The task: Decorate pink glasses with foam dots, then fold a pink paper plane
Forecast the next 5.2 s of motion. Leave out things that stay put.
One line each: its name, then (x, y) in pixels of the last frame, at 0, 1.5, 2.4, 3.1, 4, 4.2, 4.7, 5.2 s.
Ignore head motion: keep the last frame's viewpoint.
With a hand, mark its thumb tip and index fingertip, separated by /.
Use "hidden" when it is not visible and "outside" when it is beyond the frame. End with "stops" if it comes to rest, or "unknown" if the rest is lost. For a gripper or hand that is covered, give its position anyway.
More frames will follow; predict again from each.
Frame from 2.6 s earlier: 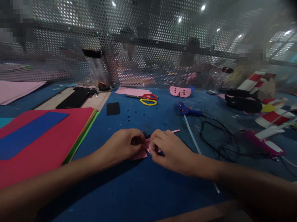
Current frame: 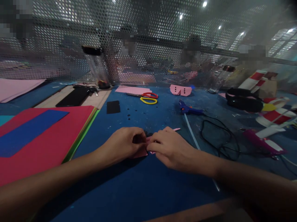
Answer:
left hand: (145, 143)/(145, 143) (144, 144)/(145, 144) (142, 144)/(145, 144) (141, 145)/(142, 144) (141, 146)/(142, 144) (141, 146)/(142, 145) (143, 146)/(142, 145) (139, 146)/(142, 144)

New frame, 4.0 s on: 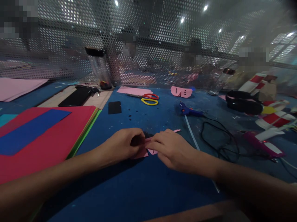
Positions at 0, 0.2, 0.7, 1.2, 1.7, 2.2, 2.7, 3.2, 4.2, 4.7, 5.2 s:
folded pink paper with long thin tips: (147, 146) (146, 146) (148, 145) (148, 145) (147, 147) (147, 145) (148, 144) (152, 144) (153, 144) (152, 145) (151, 145)
left hand: (142, 146)/(143, 144) (141, 147)/(143, 145) (144, 146)/(143, 145) (140, 146)/(143, 144) (142, 147)/(143, 144) (141, 146)/(143, 144) (142, 146)/(143, 145) (145, 153)/(141, 150) (143, 146)/(146, 149) (141, 149)/(146, 148) (141, 145)/(144, 148)
right hand: (157, 150)/(148, 149) (157, 150)/(148, 149) (158, 150)/(150, 152) (158, 151)/(152, 153) (156, 149)/(148, 150) (158, 150)/(150, 153) (161, 152)/(153, 155) (160, 141)/(153, 137) (162, 139)/(158, 139) (159, 142)/(155, 142) (158, 143)/(156, 144)

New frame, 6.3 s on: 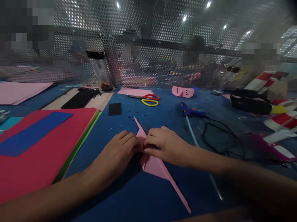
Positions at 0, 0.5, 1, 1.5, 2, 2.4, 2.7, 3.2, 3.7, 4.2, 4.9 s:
left hand: (141, 146)/(138, 151) (139, 145)/(138, 150) (140, 148)/(137, 152) (139, 147)/(138, 152) (138, 147)/(136, 152) (138, 147)/(136, 152) (138, 146)/(134, 152) (137, 147)/(134, 152) (136, 147)/(134, 151) (137, 147)/(135, 150) (137, 151)/(142, 155)

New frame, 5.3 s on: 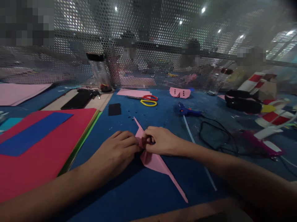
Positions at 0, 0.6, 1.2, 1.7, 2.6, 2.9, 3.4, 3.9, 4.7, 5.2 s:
left hand: (137, 149)/(141, 152) (136, 148)/(138, 154) (135, 147)/(136, 154) (134, 147)/(136, 154) (134, 153)/(141, 158) (134, 158)/(141, 160) (135, 162)/(139, 162) (132, 155)/(141, 155) (129, 138)/(140, 134) (129, 139)/(135, 139)
right hand: (147, 145)/(145, 144) (146, 145)/(145, 144) (144, 146)/(146, 144) (147, 145)/(146, 143) (149, 149)/(145, 144) (148, 152)/(145, 144) (148, 147)/(145, 144) (151, 136)/(148, 136) (143, 148)/(151, 147) (146, 148)/(150, 148)

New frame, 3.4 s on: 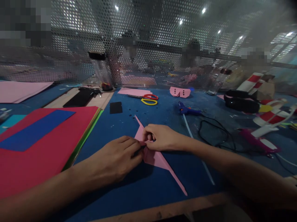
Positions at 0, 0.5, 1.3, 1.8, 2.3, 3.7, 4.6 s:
folded pink paper with long thin tips: (148, 153) (149, 150) (146, 152) (147, 151) (151, 145) (137, 143) (133, 153)
left hand: (136, 158)/(141, 158) (134, 151)/(143, 151) (130, 135)/(141, 132) (130, 137)/(137, 136) (132, 133)/(136, 133) (135, 127)/(131, 131) (143, 137)/(137, 141)
right hand: (148, 144)/(146, 141) (152, 134)/(149, 133) (145, 145)/(152, 144) (147, 145)/(151, 145) (150, 138)/(151, 138) (138, 140)/(142, 139) (139, 134)/(141, 133)

